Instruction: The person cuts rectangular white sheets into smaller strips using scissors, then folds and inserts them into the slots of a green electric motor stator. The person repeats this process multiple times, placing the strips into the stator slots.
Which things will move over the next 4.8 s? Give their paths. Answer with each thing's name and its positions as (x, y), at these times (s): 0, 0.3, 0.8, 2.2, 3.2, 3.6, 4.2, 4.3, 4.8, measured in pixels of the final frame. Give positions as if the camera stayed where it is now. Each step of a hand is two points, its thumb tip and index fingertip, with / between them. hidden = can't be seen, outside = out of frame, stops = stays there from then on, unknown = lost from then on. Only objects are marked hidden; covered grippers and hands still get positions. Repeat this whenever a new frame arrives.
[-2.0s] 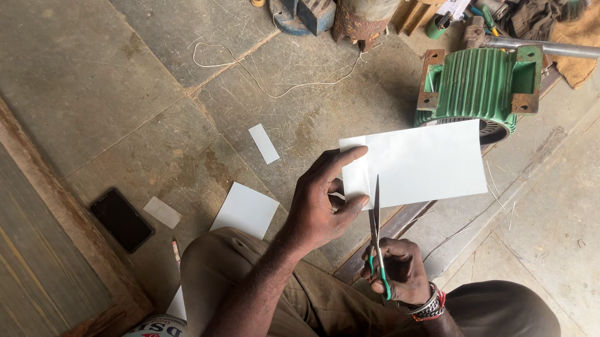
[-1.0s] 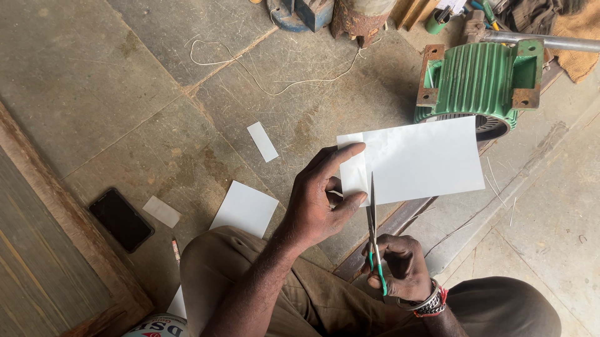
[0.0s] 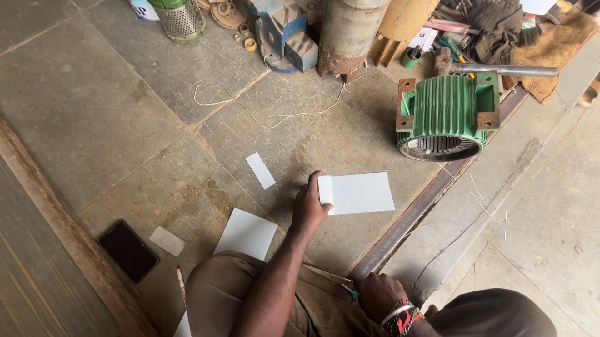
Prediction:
large white rectangular sheet: (357, 194) (357, 191) (355, 196) (374, 192) (376, 196) (374, 192) (359, 189) (350, 186) (350, 184)
long white string: (260, 124) (260, 124) (285, 110) (340, 186) (257, 102) (250, 103) stops
narrow white strip: hidden hidden hidden hidden hidden (322, 187) (257, 182) stops
left hand: (333, 204)/(320, 170) (322, 184)/(303, 163) (285, 119)/(285, 111) (339, 231)/(318, 221) (271, 92)/(255, 84) (323, 220)/(314, 193) (338, 186)/(318, 158) (329, 186)/(314, 157) (317, 182)/(314, 172)
right hand: (365, 291)/(363, 289) (354, 211)/(351, 203) (340, 204)/(336, 188) (335, 195)/(339, 170) (336, 207)/(339, 176) (334, 202)/(354, 167) (339, 204)/(342, 172) (339, 203)/(340, 174) (335, 200)/(333, 179)

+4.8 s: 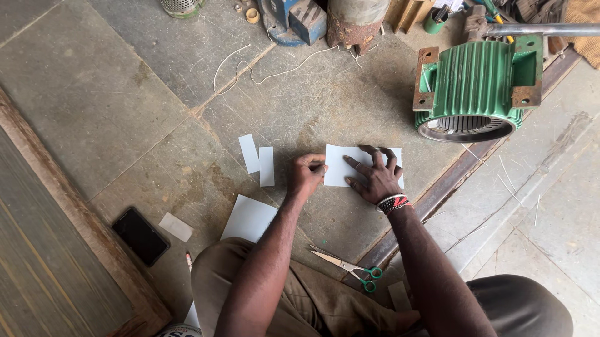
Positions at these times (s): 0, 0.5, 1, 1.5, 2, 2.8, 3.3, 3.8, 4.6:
left hand: (328, 165)/(325, 154) (349, 182)/(350, 161) (341, 185)/(345, 166) (341, 182)/(345, 166) (341, 183)/(344, 166) (340, 185)/(345, 167) (343, 182)/(347, 165) (343, 189)/(302, 142) (335, 171)/(300, 130)
right hand: (347, 183)/(346, 161) (357, 188)/(355, 165) (353, 174)/(366, 138) (344, 178)/(361, 136) (348, 177)/(361, 141) (349, 183)/(360, 142) (347, 187)/(358, 141) (347, 185)/(356, 140) (347, 191)/(352, 147)

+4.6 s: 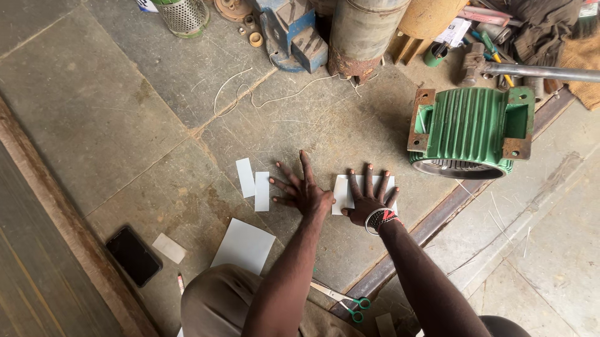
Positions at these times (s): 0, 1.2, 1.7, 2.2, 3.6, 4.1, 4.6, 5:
green-handled scissors: (339, 298) (339, 298) (339, 298) (339, 298) (343, 292) (362, 304) (369, 322) (372, 327)
large white rectangular sheet: (364, 195) (364, 194) (363, 194) (364, 190) (381, 187) (381, 192) (406, 228) (410, 235)
left hand: (330, 195)/(298, 153) (331, 171)/(323, 117) (337, 190)/(339, 135) (330, 207)/(325, 155) (340, 213)/(328, 178) (337, 226)/(322, 183) (361, 259)/(353, 208) (367, 266)/(360, 215)
right hand: (342, 214)/(349, 171) (340, 212)/(348, 170) (339, 211)/(349, 170) (339, 206)/(348, 165) (361, 296)/(360, 277) (368, 323)/(362, 304) outside/(374, 301) outside/(371, 313)

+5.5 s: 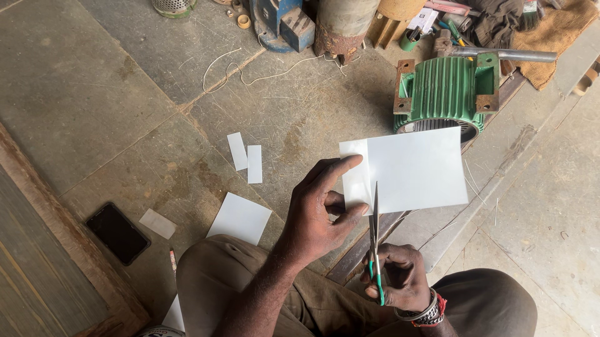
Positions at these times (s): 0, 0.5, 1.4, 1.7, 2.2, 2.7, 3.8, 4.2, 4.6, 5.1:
green-handled scissors: (375, 248) (349, 256) (341, 264) stops
large white rectangular sheet: (404, 171) (363, 159) (343, 183) (341, 189) (340, 179) (363, 177) (365, 185) (364, 188) (363, 184) (361, 178)
long white string: (246, 84) (246, 84) (246, 84) (258, 82) (308, 145) (336, 176) (336, 167) (287, 127) (276, 71) (276, 71)
left hand: (365, 206)/(358, 156) (333, 178)/(327, 145) (287, 121)/(277, 109) (253, 95)/(251, 82) (312, 168)/(291, 138) (352, 227)/(325, 192) (315, 184)/(305, 179) (272, 108)/(275, 116) (325, 194)/(332, 183) (267, 183)/(251, 157)
right hand: (368, 291)/(368, 265) (362, 266)/(362, 262) (338, 191)/(336, 174) (335, 197)/(334, 180) (335, 186)/(336, 171) (354, 171)/(360, 164) (330, 199)/(336, 165) (329, 202)/(334, 167) (328, 200)/(335, 165) (327, 195)/(346, 154)

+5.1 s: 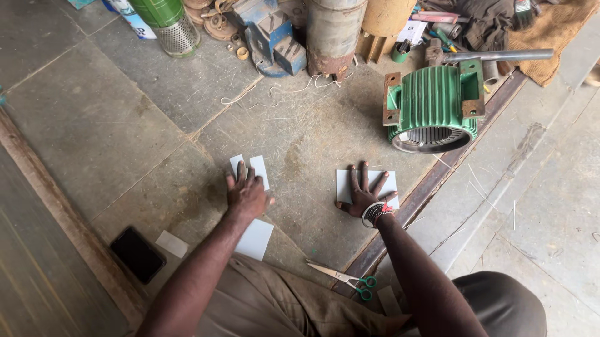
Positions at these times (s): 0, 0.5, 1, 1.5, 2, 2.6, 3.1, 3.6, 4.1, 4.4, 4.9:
large white rectangular sheet: (367, 189) (353, 189) (358, 185) (358, 186) (358, 186) (358, 186) (357, 186) (358, 186) (358, 189) stops
left hand: (274, 200)/(257, 176) (329, 188)/(323, 182) (330, 202)/(333, 183) (340, 204)/(343, 186) (339, 201)/(346, 187) (337, 202)/(341, 186) (338, 201)/(342, 186) (337, 202)/(340, 186) (337, 208)/(297, 168) (330, 202)/(293, 165) (331, 191)/(294, 152)
right hand: (334, 208)/(350, 166) (343, 207)/(338, 178) (342, 203)/(342, 176) (354, 190)/(350, 174) (353, 193)/(357, 175) (353, 198)/(357, 177) (353, 196)/(358, 170) (346, 208)/(357, 164) (342, 208)/(357, 163) (341, 212)/(357, 166) (344, 213)/(357, 167)

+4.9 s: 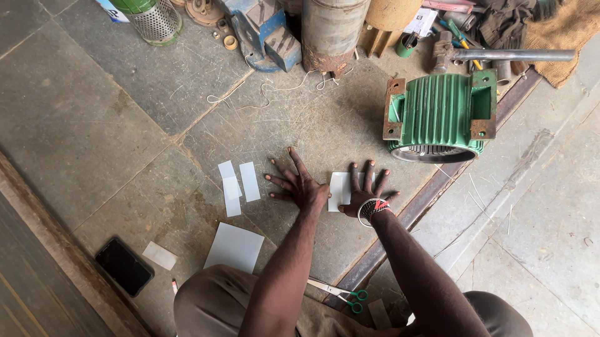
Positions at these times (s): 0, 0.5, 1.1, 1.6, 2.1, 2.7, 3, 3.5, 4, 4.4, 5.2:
green-handled scissors: (337, 292) (337, 292) (337, 292) (337, 292) (337, 292) (343, 290) (343, 287) (349, 301) (348, 298) stops
large white rectangular sheet: (352, 192) (351, 193) (351, 189) (352, 183) (343, 177) (349, 189) (343, 188) (360, 204) (366, 207) stops
left hand: (326, 190)/(287, 149) (323, 168)/(292, 125) (326, 180)/(323, 126) (331, 204)/(317, 165) (331, 183)/(328, 157) (325, 208)/(319, 180) (321, 211)/(310, 175) (341, 225)/(329, 183) (344, 230)/(335, 186) stops
right hand: (338, 212)/(354, 165) (338, 213)/(352, 166) (335, 206)/(353, 161) (336, 200)/(353, 157) (351, 213)/(363, 178) (365, 278)/(362, 267) (369, 293)/(360, 281) (366, 315)/(360, 285) (363, 312)/(360, 283) (362, 311)/(360, 283) (361, 305)/(367, 272)

